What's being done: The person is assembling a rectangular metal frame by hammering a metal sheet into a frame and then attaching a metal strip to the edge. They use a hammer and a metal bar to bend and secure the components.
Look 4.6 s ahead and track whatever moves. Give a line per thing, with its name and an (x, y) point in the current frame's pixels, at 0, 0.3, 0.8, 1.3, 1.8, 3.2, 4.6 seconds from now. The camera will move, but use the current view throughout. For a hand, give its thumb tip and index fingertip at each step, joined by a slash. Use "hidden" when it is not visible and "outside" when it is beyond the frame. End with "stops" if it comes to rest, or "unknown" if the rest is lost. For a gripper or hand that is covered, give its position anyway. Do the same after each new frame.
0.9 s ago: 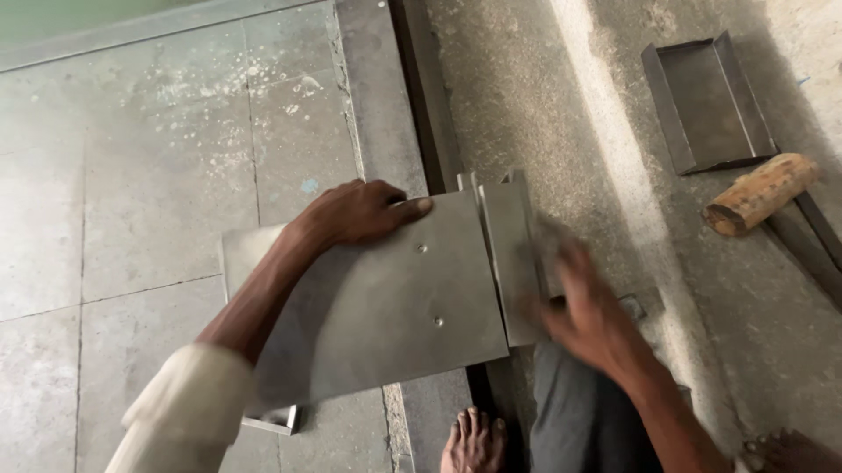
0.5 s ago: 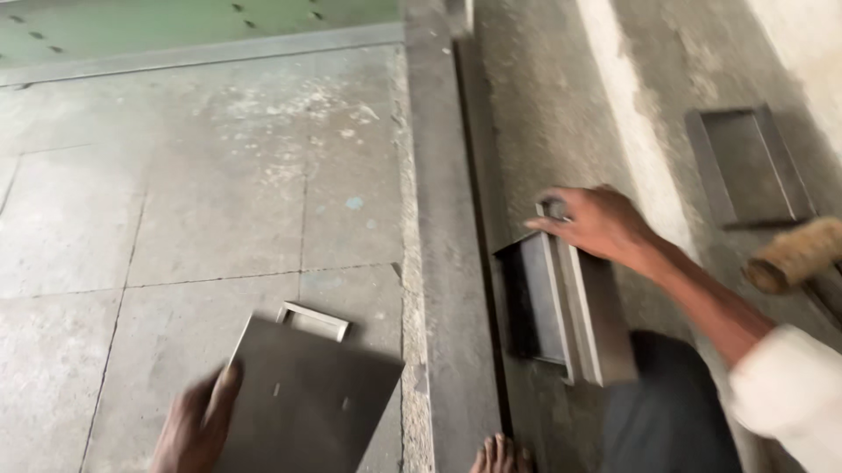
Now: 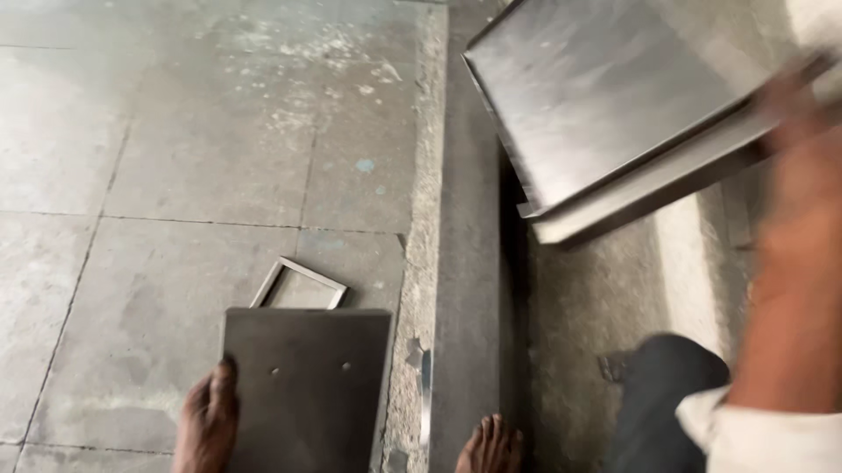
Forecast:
dark metal panel with two holes: (303, 401) (330, 395) (346, 230) (555, 194) (540, 248) (562, 244) (550, 242)
long metal tray with edge strip: (618, 112) (499, 202) (436, 178) stops
left hand: (223, 368)/(237, 398) (250, 339)/(263, 379) (442, 308)/(430, 293) (426, 293)/(405, 235) (429, 276)/(420, 251) (437, 271)/(429, 246) (449, 276)/(433, 237)
right hand: (672, 152)/(683, 163) (538, 285)/(551, 277) (458, 302)/(463, 251) (531, 291)/(531, 271) (538, 291)/(533, 281) (553, 297)/(565, 276) (558, 299)/(571, 286)

